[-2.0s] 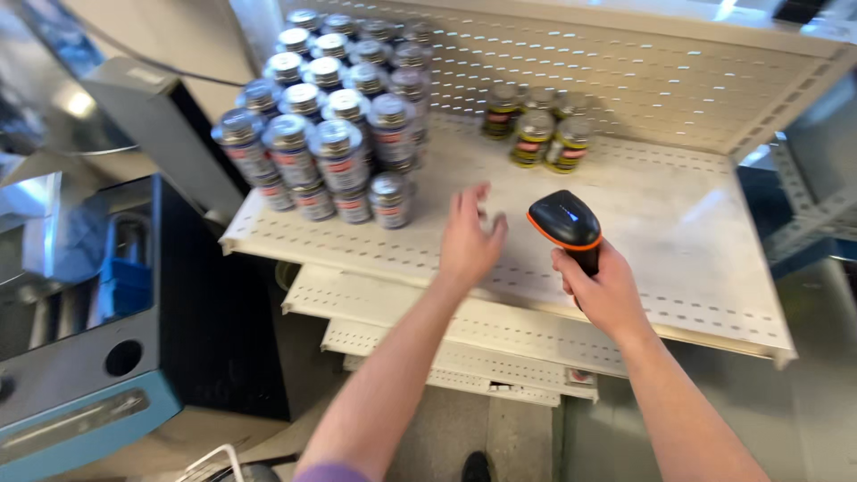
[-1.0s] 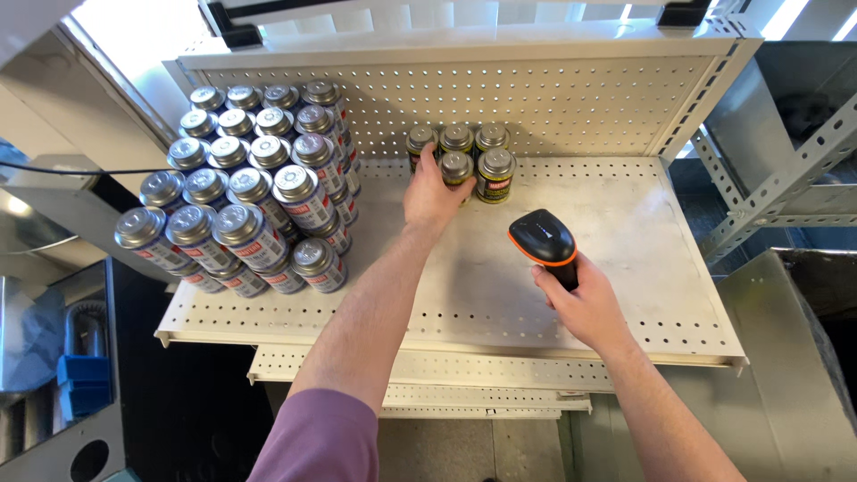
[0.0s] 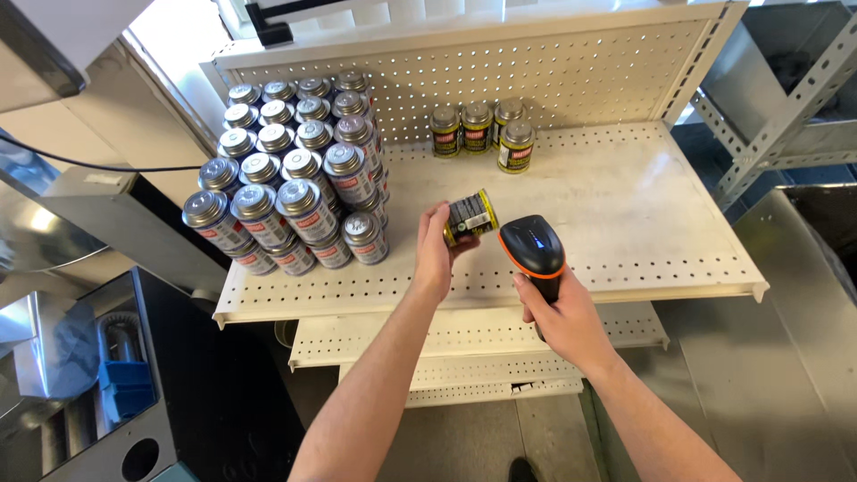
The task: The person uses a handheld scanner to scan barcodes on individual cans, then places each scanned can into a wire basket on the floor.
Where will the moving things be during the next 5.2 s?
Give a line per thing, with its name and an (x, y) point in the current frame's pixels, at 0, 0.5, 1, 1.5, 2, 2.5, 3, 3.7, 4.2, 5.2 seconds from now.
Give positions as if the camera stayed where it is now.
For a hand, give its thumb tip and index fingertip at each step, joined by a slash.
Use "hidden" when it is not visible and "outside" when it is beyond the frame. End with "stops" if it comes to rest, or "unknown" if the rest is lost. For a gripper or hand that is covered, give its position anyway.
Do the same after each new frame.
black and orange barcode scanner: (533, 250) (513, 264) (509, 261) (519, 257) (476, 289) (341, 472) outside outside outside (461, 293)
small yellow and black can: (469, 217) (467, 212) (467, 211) (467, 207) (409, 278) outside outside outside outside hidden
left hand: (443, 209)/(448, 208) (445, 203)/(446, 196) (445, 202)/(445, 195) (442, 199)/(443, 193) (375, 270)/(390, 264) outside outside outside outside (409, 358)/(411, 347)
right hand: (516, 276)/(523, 292) (502, 294)/(509, 304) (498, 290)/(505, 300) (510, 284)/(516, 297) (473, 319)/(484, 335) outside outside outside outside (460, 328)/(469, 338)

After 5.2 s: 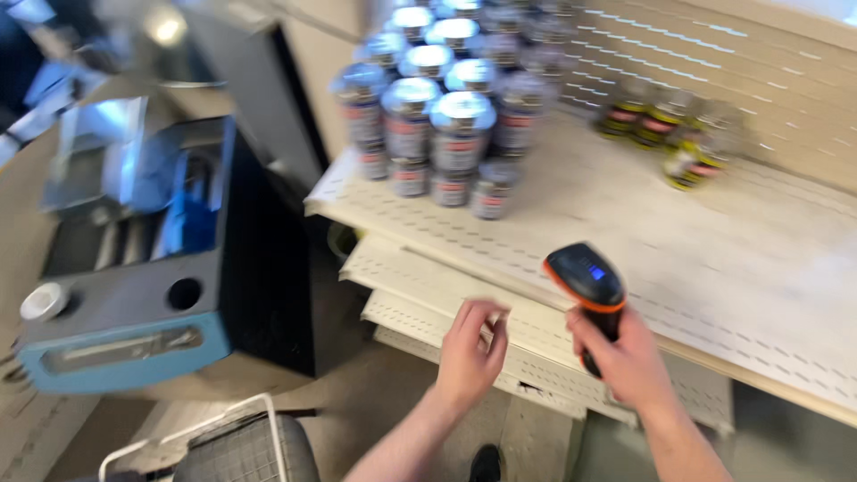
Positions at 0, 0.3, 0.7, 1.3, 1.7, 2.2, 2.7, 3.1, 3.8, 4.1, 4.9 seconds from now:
black and orange barcode scanner: (588, 281) (755, 260) (784, 250) (793, 245) (732, 258) (666, 304) (656, 300) (659, 285) (681, 278) (662, 276) (327, 417)
small yellow and black can: (696, 158) (696, 158) (695, 151) (704, 164) (650, 183) (602, 221) (603, 213) (613, 202) (625, 190) (601, 205) outside
left hand: (499, 320)/(507, 311) (680, 204)/(669, 167) (712, 179)/(675, 127) (715, 165)/(665, 133) (631, 179)/(626, 160) (578, 188)/(581, 197) (576, 184)/(582, 185) (585, 176)/(590, 176) (593, 162)/(595, 166) (571, 176)/(567, 179) outside
right hand: (569, 316)/(573, 330) (720, 288)/(714, 297) (758, 279)/(752, 289) (761, 272)/(753, 279) (702, 285)/(694, 286) (634, 325)/(629, 350) (624, 323)/(620, 344) (631, 314)/(630, 329) (652, 308)/(651, 322) (634, 307)/(639, 322) (342, 445)/(353, 439)

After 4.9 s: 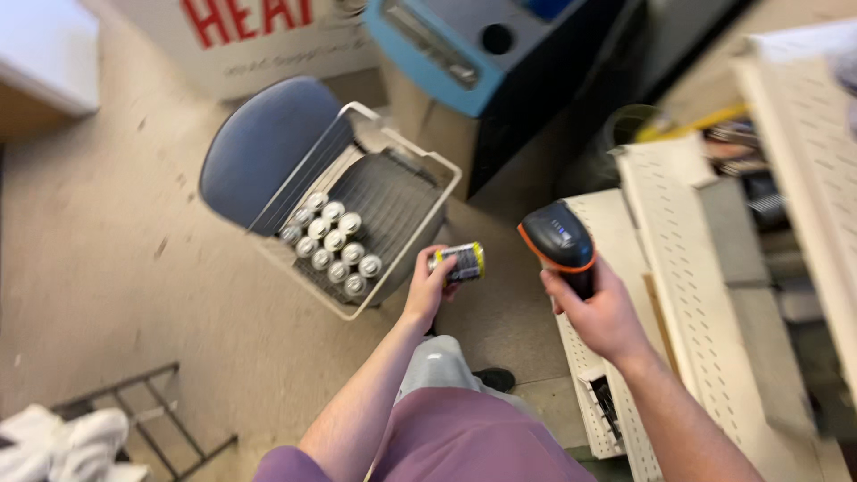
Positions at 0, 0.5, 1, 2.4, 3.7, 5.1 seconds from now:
black and orange barcode scanner: (560, 241) (426, 244) (397, 233) (586, 212) outside outside
small yellow and black can: (459, 262) (367, 259) (366, 236) (366, 244) stops
left hand: (454, 256)/(448, 248) (375, 260)/(350, 251) (380, 244)/(353, 228) (490, 284)/(485, 266) outside outside
right hand: (548, 271)/(556, 277) (424, 264)/(427, 251) (397, 253)/(399, 239) (566, 230)/(578, 216) outside outside

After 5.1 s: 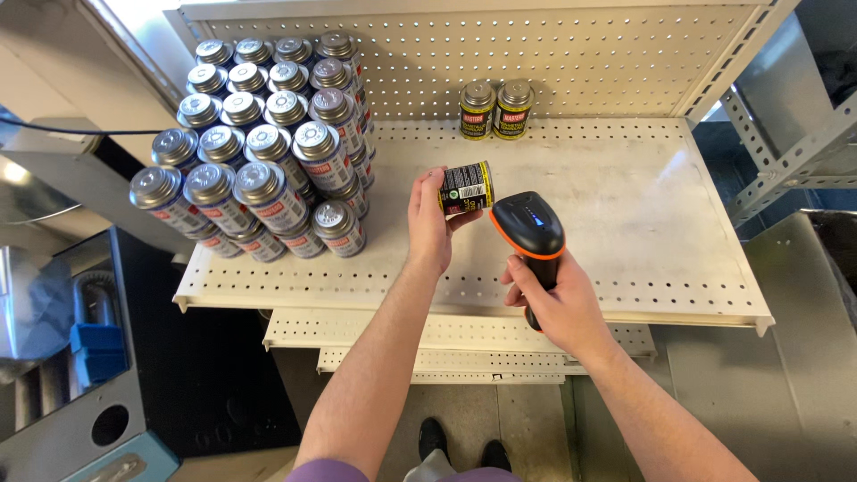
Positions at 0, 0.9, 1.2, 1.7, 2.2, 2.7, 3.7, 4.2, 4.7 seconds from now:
black and orange barcode scanner: (529, 230) (532, 255) (527, 252) (516, 254) (384, 326) outside outside outside (345, 394)
small yellow and black can: (465, 187) (471, 197) (469, 194) (457, 195) (322, 328) outside outside hidden hidden
left hand: (439, 172)/(443, 175) (447, 190)/(446, 180) (445, 186)/(444, 176) (431, 190)/(429, 177) (311, 338)/(296, 318) outside outside outside (320, 480)/(290, 463)
right hand: (511, 259)/(518, 261) (516, 290)/(523, 294) (515, 287)/(519, 290) (502, 288)/(510, 298) (388, 363)/(403, 365) outside outside outside (341, 426)/(349, 409)

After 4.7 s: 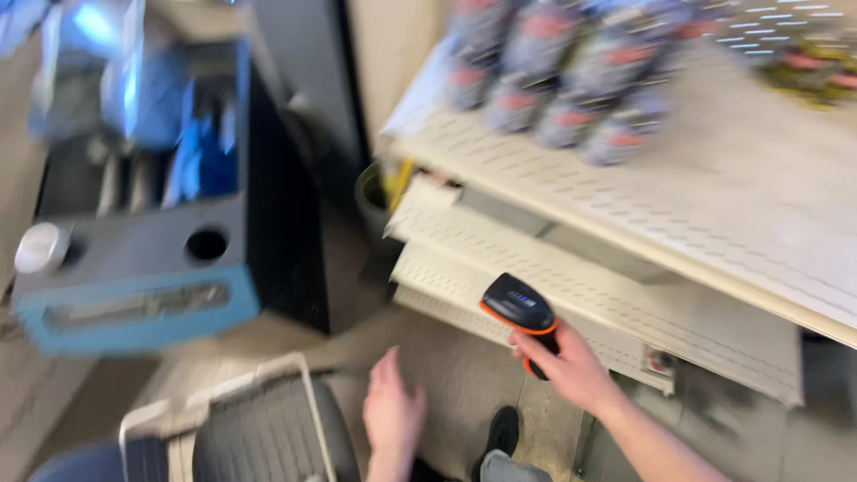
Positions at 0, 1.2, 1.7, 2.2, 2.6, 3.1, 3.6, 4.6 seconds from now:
black and orange barcode scanner: (520, 308) outside outside outside outside outside outside (753, 255)
small yellow and black can: (795, 67) (792, 52) (830, 37) outside outside outside outside (612, 284)
left hand: (416, 379)/(388, 351) (805, 91)/(789, 24) (848, 67)/outside outside/(820, 93) outside/(850, 112) outside/(836, 103) (856, 105)/(840, 99) (599, 273)/(577, 248)
right hand: (513, 339)/(511, 325) outside outside outside outside outside outside (738, 299)/(750, 316)

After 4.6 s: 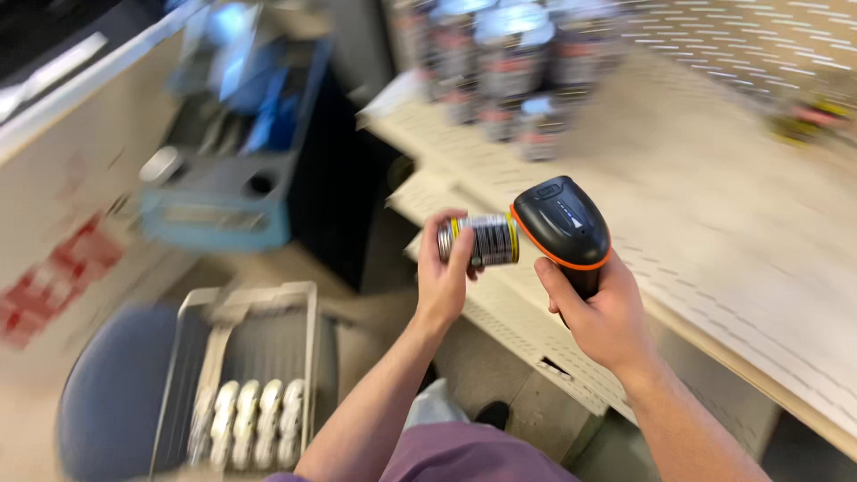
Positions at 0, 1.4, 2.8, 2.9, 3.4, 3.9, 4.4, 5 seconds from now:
black and orange barcode scanner: (564, 228) (278, 326) (719, 219) (776, 233) outside outside outside (709, 214)
small yellow and black can: (479, 241) (300, 372) hidden hidden hidden hidden hidden hidden
small yellow and black can: (813, 115) (813, 115) (813, 115) (813, 115) (813, 115) (816, 110) (742, 151) (613, 151)
left hand: (463, 227)/(463, 210) (309, 380)/(293, 360) (601, 266)/(606, 247) (655, 227)/(663, 206) (812, 146)/(787, 79) (834, 146)/(798, 95) (748, 115)/(729, 124) (594, 129)/(593, 127)
right hand: (545, 260)/(554, 277) (280, 343)/(286, 344) (692, 245)/(700, 249) (743, 255)/(743, 266) (821, 262)/(811, 279) (822, 250)/(814, 265) (818, 240)/(818, 251) (667, 246)/(676, 245)

